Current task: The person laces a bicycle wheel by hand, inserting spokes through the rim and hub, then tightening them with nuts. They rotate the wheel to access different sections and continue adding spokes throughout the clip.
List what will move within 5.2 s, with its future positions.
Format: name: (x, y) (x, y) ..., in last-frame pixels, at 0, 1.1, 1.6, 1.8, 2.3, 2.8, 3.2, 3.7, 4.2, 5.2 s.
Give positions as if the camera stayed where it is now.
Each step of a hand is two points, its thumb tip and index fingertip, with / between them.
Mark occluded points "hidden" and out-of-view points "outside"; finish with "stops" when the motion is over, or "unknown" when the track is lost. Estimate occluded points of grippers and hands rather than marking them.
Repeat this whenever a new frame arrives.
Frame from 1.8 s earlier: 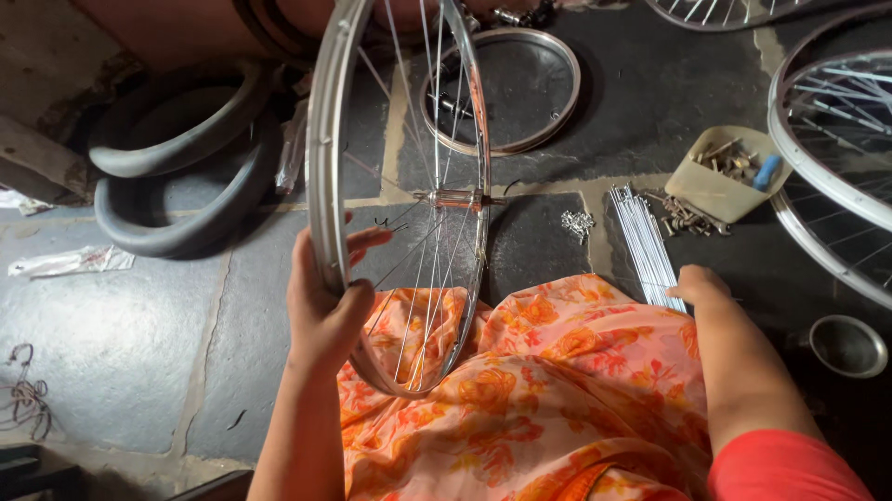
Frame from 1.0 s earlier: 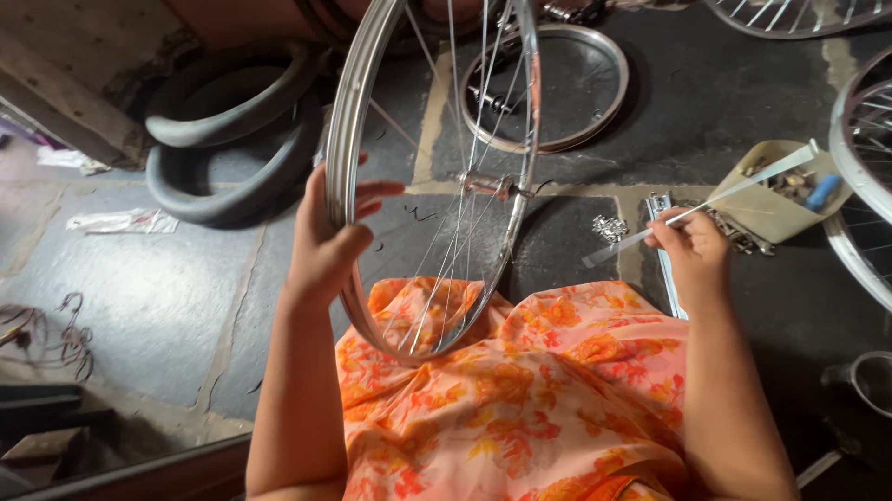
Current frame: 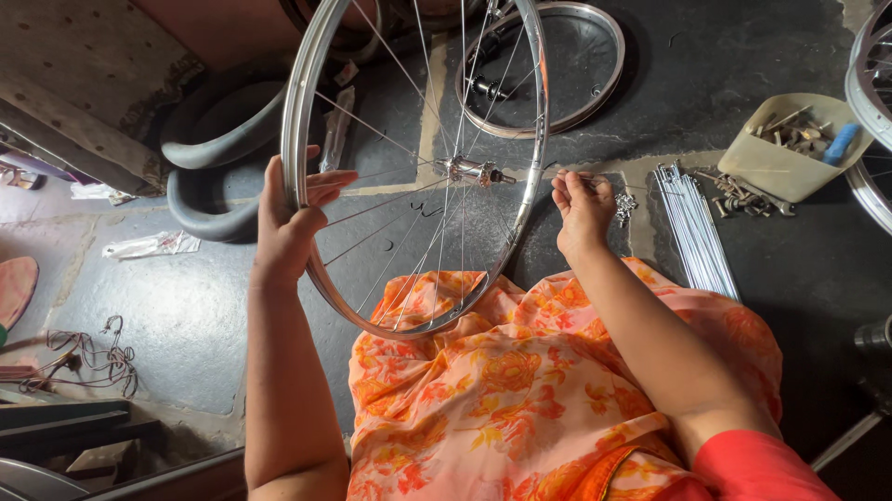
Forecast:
partly laced silver bicycle wheel: (424, 164) (461, 159) (456, 167) (454, 169) (449, 171) (435, 174) (435, 174) (427, 177) (409, 185) (428, 155)
thin metal spoke: (585, 171) (528, 156) (490, 171) (463, 176) (414, 184) (391, 150) (388, 154) hidden hidden hidden
left hand: (315, 221)/(310, 146) (410, 297)/(389, 255) (436, 189)/(439, 181) (460, 159)/(472, 157) (341, 165)/(348, 157) (349, 129)/(329, 137) (358, 118)/(359, 107) (344, 186)/(346, 172) (392, 264)/(387, 231) (390, 247)/(396, 218)
right hand: (570, 173)/(578, 175) (518, 150)/(530, 144) (505, 172)/(529, 148) (503, 173)/(528, 146) (496, 177)/(519, 148) (485, 185)/(492, 162) (484, 186)/(492, 163) (482, 184)/(489, 161) (526, 177)/(529, 152) (615, 219)/(618, 216)

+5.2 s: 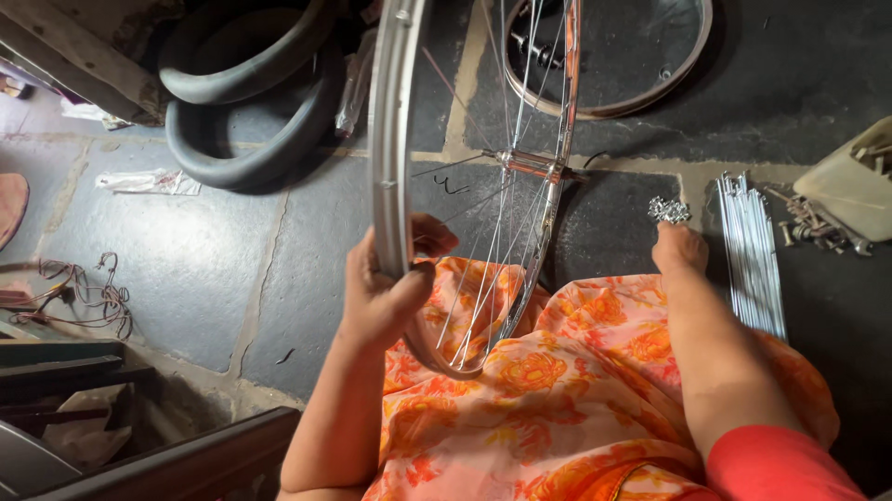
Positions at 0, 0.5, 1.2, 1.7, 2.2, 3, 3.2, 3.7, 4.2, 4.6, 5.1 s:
partly laced silver bicycle wheel: (481, 160) (534, 167) (561, 192) (557, 200) (581, 201) (575, 198) (575, 194) stops
small spoke nut: hidden hidden hidden hidden (681, 334) (649, 326) (688, 350) (654, 312) (654, 324) (664, 318) (663, 318)
left hand: (422, 266)/(433, 232) (561, 239)/(552, 211) (625, 284)/(636, 270) (613, 286)/(621, 282) (636, 293)/(648, 282) (636, 282)/(649, 272) (637, 285)/(650, 276) stops
right hand: (658, 226)/(661, 223) (560, 370)/(563, 361) (595, 371)/(594, 362) (605, 406)/(601, 399) (692, 350)/(695, 344) (662, 336)/(664, 330) (692, 350)/(700, 346) (658, 323)/(654, 318) (656, 330)/(660, 332) (663, 325)/(674, 325) (664, 328)/(672, 326)

